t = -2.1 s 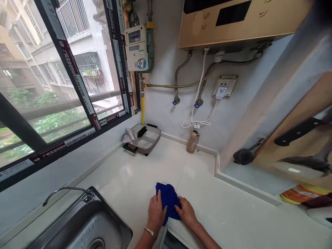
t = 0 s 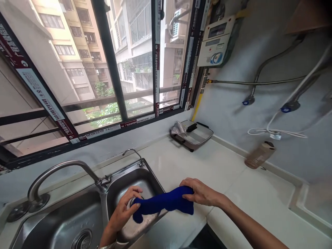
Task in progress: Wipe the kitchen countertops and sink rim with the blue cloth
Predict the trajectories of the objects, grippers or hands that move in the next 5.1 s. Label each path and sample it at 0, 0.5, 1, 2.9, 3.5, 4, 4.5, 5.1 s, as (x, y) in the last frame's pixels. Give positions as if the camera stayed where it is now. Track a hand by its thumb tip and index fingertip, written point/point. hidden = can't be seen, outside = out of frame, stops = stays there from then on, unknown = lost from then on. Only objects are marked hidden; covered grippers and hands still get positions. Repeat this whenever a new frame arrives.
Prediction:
blue cloth: (165, 202) (172, 202) (172, 199) (185, 188) (193, 175) (192, 164) (190, 194) (181, 188)
left hand: (140, 203)/(141, 204) (166, 195)/(172, 198) (162, 187)/(168, 189) unknown
right hand: (184, 198)/(181, 194) (177, 174)/(172, 172) (184, 197)/(180, 201) (205, 197)/(205, 199) (220, 172)/(214, 166) (221, 161)/(212, 154) (222, 218)/(217, 215) (185, 198)/(177, 196)

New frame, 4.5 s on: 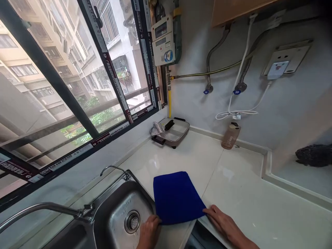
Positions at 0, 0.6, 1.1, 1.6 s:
blue cloth: (176, 198) (167, 195) (165, 202) (175, 195)
left hand: (158, 228)/(163, 225) (154, 212)/(158, 207) (161, 214)/(157, 211) (147, 214)/(145, 211)
right hand: (208, 215)/(204, 211) (169, 206)/(162, 206) (167, 193)/(160, 186) (175, 196)/(169, 185)

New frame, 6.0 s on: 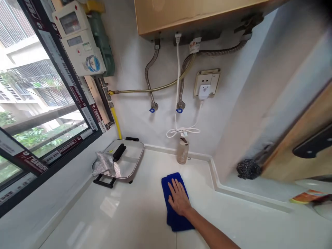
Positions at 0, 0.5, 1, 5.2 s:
blue cloth: (176, 201) (165, 169) (148, 183) outside
right hand: (171, 196)/(168, 182) (160, 165)/(163, 157) (142, 183)/(141, 173) outside

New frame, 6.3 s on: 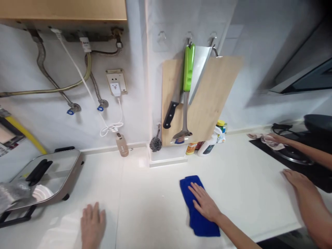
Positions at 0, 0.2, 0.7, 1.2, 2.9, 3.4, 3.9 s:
blue cloth: (199, 205) (203, 194) (154, 197) (142, 170) (208, 225) (270, 213) (256, 222)
left hand: (101, 211)/(97, 204) (90, 218)/(83, 212) stops
right hand: (195, 201)/(189, 187) (197, 187)/(197, 174) (150, 193)/(148, 177) (137, 168)/(137, 158) (207, 227)/(198, 206) (272, 215)/(260, 198) (252, 230)/(249, 209)

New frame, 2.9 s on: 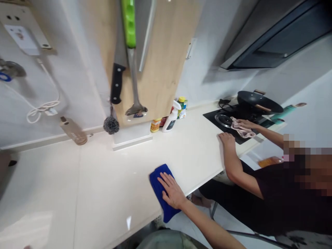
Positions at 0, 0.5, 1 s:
blue cloth: (165, 190) (207, 167) (198, 177)
right hand: (164, 192)/(158, 178) (208, 169)/(203, 159) (196, 183)/(195, 169)

